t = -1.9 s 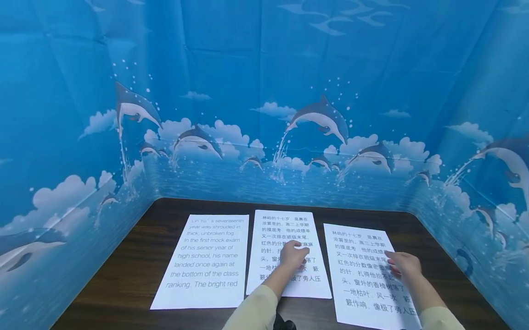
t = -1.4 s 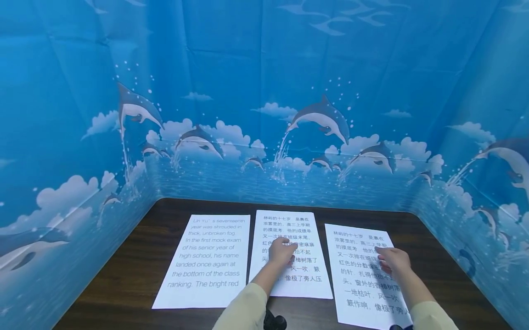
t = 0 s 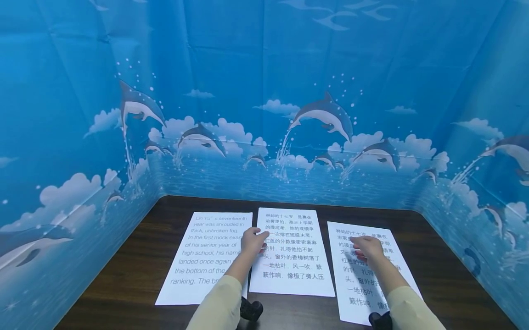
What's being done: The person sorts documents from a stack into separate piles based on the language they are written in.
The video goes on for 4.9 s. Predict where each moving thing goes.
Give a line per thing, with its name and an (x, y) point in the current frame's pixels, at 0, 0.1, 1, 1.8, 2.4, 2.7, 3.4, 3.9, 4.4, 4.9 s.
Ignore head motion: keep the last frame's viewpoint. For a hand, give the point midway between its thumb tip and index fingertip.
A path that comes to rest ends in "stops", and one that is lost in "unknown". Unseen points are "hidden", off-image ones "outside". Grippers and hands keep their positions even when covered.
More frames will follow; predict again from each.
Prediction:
left hand: (258, 232) (256, 232) (246, 232) (246, 234) (247, 235) (247, 235) (246, 236) (249, 240) (251, 243) (251, 244)
right hand: (349, 241) (347, 241) (330, 243) (325, 247) (323, 247) (324, 247) (322, 247) (319, 251) stops

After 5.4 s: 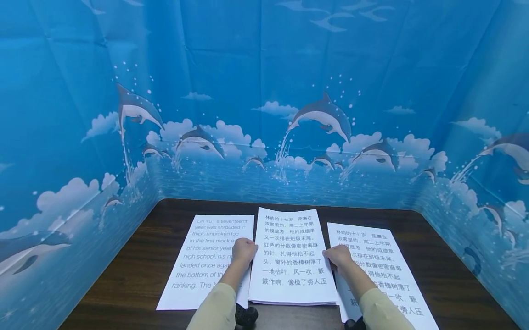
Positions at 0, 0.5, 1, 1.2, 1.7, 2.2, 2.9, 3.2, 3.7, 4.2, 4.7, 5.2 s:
white sheet with Chinese text: (290, 254) (290, 253) (291, 253) (291, 252) (290, 250) (291, 245) (292, 244) (296, 243) (304, 244) (317, 247) (329, 252) (344, 256)
left hand: (249, 247) (250, 246) (250, 247) (250, 247) (249, 246) (248, 243) (249, 238) (253, 237) (261, 237) (272, 239) (284, 241) (297, 247)
right hand: (321, 255) (319, 254) (320, 252) (320, 252) (319, 251) (319, 248) (319, 246) (324, 245) (333, 246) (346, 250) (361, 255) (377, 262)

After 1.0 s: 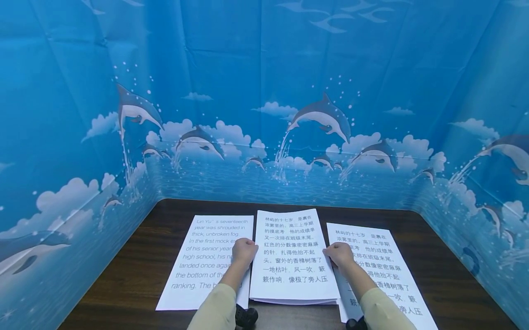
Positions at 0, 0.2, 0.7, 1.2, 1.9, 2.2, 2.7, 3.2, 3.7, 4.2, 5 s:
white sheet with Chinese text: (290, 253) (290, 252) (290, 250) (290, 245) (292, 244) (296, 243) (304, 244) (316, 247) (329, 252) (344, 257) (363, 264)
left hand: (250, 247) (250, 247) (249, 246) (248, 243) (249, 238) (253, 237) (261, 237) (272, 240) (284, 241) (297, 247) (315, 253)
right hand: (319, 252) (319, 252) (318, 251) (318, 249) (319, 246) (323, 246) (333, 246) (346, 250) (360, 255) (376, 262) (398, 271)

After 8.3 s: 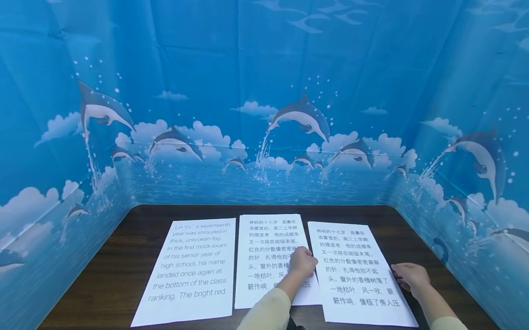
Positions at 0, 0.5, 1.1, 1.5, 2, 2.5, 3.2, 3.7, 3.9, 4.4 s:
left hand: (307, 259) (308, 256) (301, 251) (295, 249) (287, 245) (278, 243) (266, 242) (258, 243) (255, 242) (250, 241)
right hand: (390, 269) (390, 263) (383, 260) (378, 258) (371, 257) (364, 255) (353, 250) (343, 249) (341, 248) (337, 246)

